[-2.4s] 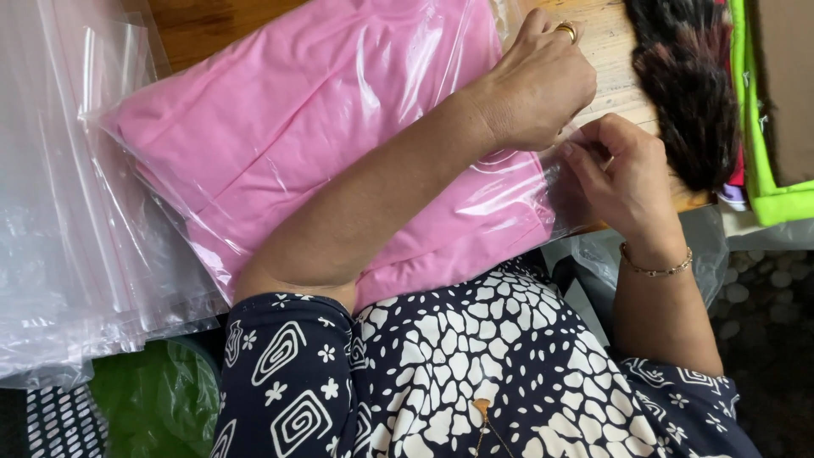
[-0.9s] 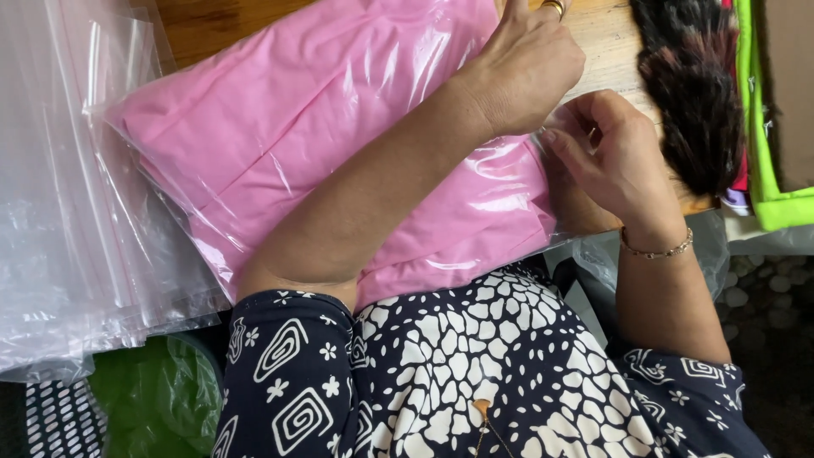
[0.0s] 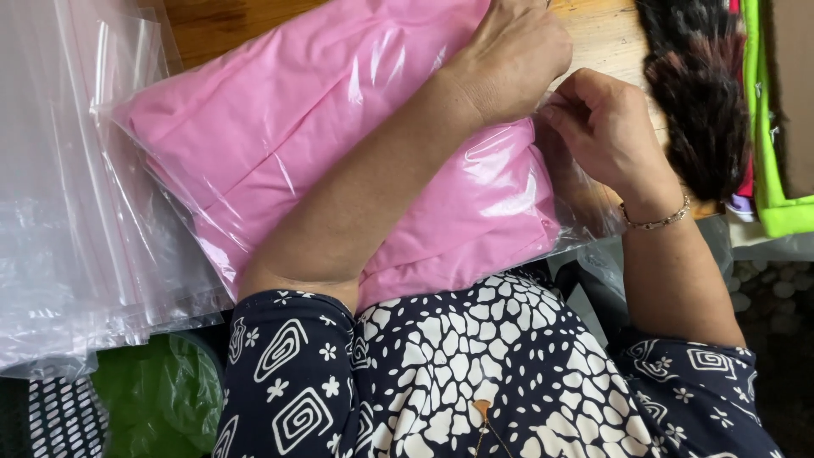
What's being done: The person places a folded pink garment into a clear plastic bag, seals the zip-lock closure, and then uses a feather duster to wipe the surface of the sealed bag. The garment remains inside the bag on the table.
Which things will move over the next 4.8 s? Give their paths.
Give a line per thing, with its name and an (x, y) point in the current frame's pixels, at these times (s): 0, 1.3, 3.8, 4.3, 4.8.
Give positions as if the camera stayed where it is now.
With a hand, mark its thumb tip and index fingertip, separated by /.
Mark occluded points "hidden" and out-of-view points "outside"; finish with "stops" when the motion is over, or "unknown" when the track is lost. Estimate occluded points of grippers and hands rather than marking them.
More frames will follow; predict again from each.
left hand: (538, 78)/(530, 84) (484, 38)/(504, 56) unknown
right hand: (544, 109)/(551, 104) (549, 87)/(555, 92) outside outside (529, 20)/(560, 48)

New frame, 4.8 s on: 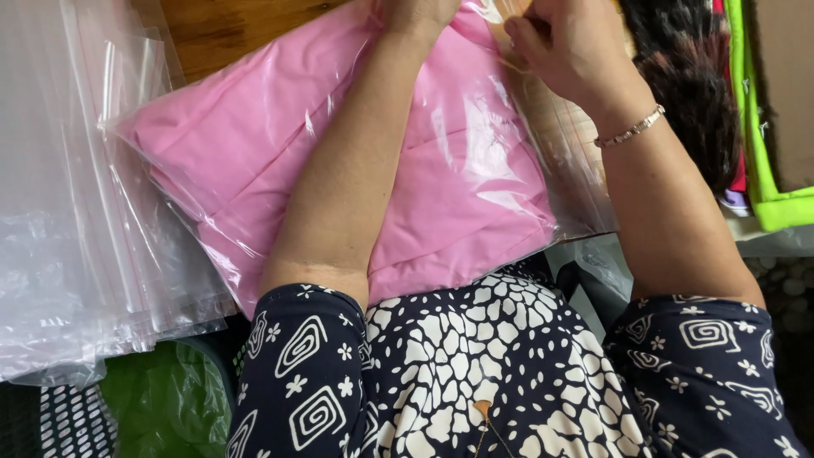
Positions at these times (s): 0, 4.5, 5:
pink garment in clear zip-lock bag: (350, 153) (376, 132) (434, 84)
right hand: (519, 28)/(550, 54) (609, 91)/(647, 109) outside

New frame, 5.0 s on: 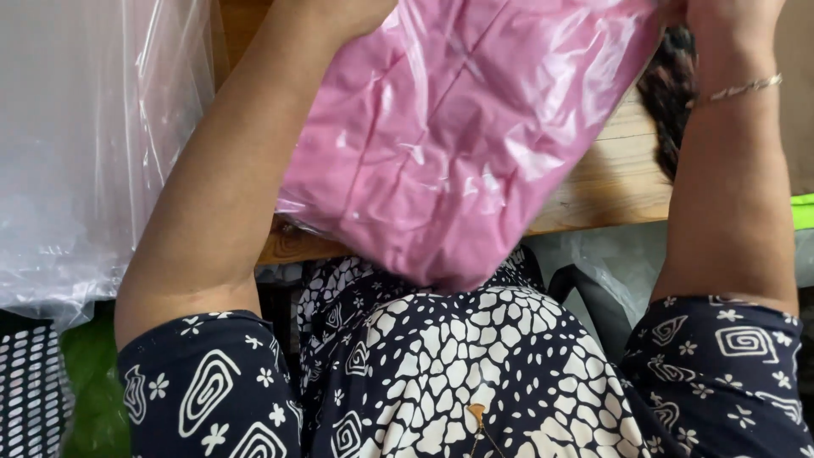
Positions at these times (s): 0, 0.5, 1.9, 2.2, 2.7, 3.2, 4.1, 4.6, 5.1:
pink garment in clear zip-lock bag: (458, 95) (501, 128) (459, 117) (459, 117) (459, 117) (459, 117) (459, 117) (471, 102) (474, 104)
dark feather duster: (669, 83) (669, 83) (669, 83) (669, 83) (669, 83) (669, 83) (748, 42) (631, 36) (614, 21)
right hand: outside/(717, 5) (552, 47)/outside (506, 109)/(496, 64) (520, 68)/(526, 13) (548, 47)/(531, 55) (534, 30)/outside (756, 75)/(769, 62) (646, 24)/(653, 40) (620, 44)/(625, 4)

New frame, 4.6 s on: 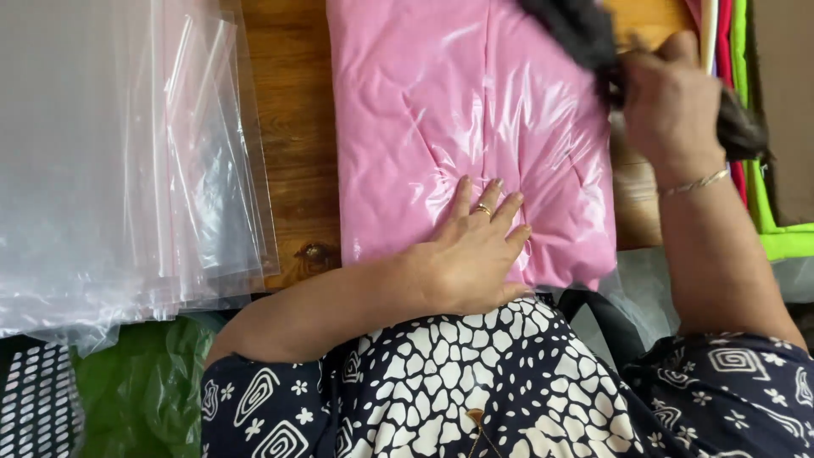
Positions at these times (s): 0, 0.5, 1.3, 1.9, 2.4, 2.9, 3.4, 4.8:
pink garment in clear zip-lock bag: (473, 125) (475, 126) (453, 88) (455, 105) (458, 101) (468, 102) (457, 127) (460, 137)
dark feather duster: (617, 70) (603, 59) (538, 135) (527, 78) (505, 56) (501, 52) (594, 88) (667, 126)
left hand: (534, 289)/(531, 223) (480, 253)/(519, 248) (491, 184)/(459, 111) (499, 196)/(471, 123) (499, 195)/(473, 124) (494, 191)/(472, 122) (451, 120)/(442, 131) (442, 63)/(426, 2)
right hand: (628, 57)/(634, 71) (606, 74)/(610, 39) (550, 176)/(551, 155) (569, 95)/(548, 93) (550, 81)/(526, 73) (534, 69)/(522, 58) (614, 128)/(606, 86) (674, 150)/(683, 152)

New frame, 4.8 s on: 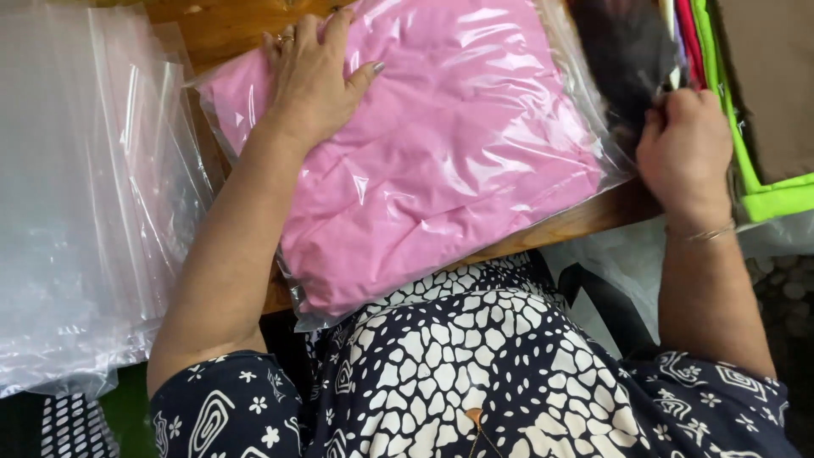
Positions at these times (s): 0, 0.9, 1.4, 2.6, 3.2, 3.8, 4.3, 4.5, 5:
pink garment in clear zip-lock bag: (413, 137) (421, 144) (421, 145) (404, 142) (412, 142) (394, 139) (466, 140) (471, 140) (474, 131)
dark feather duster: (639, 89) (625, 68) (651, 51) (616, 39) (478, 170) (524, 116) (496, 135) (482, 144) (598, 54)
left hand: (377, 67)/(349, 8) (379, 66)/(357, 36) (382, 70)/(357, 31) (362, 60)/(328, 27) (347, 110)/(332, 22) (370, 82)/(338, 61) (431, 180)/(381, 201) (450, 135)/(413, 109) (462, 157)/(425, 91)
right hand: (654, 114)/(665, 114) (595, 96)/(606, 88) (632, 63)/(651, 79) (630, 50)/(628, 30) (509, 183)/(497, 168) (535, 167)/(553, 137) unknown

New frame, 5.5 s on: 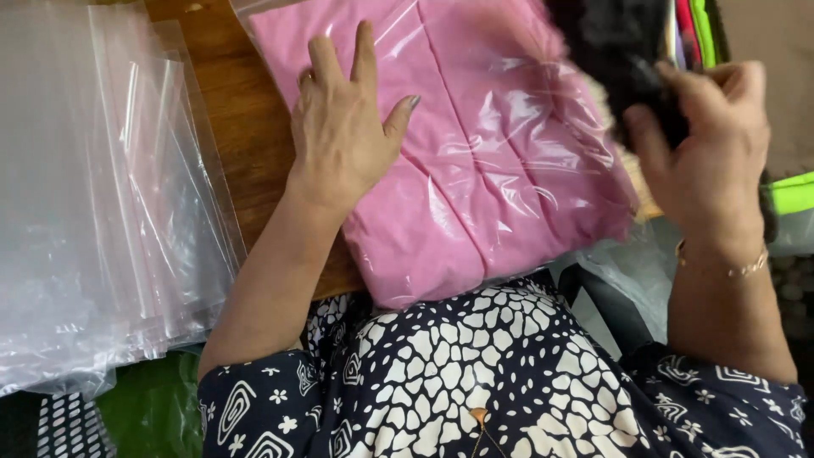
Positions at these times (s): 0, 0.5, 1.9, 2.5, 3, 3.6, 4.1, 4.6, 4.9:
pink garment in clear zip-lock bag: (448, 127) (469, 142) (462, 143) (455, 143) (441, 143) (418, 143) (437, 140) (468, 130) (471, 109)
dark feather duster: (642, 83) (583, 47) (603, 91) (596, 32) (630, 57) (672, 88) (455, 159) (453, 130) (610, 38)
left hand: (419, 100)/(364, 30) (421, 123)/(353, 171) (383, 94)/(355, 51) (341, 66)/(262, 31) unknown
right hand: (633, 123)/(664, 70) (624, 75)/(609, 37) (632, 135)/(622, 113) (585, 75)/(611, 19) unknown

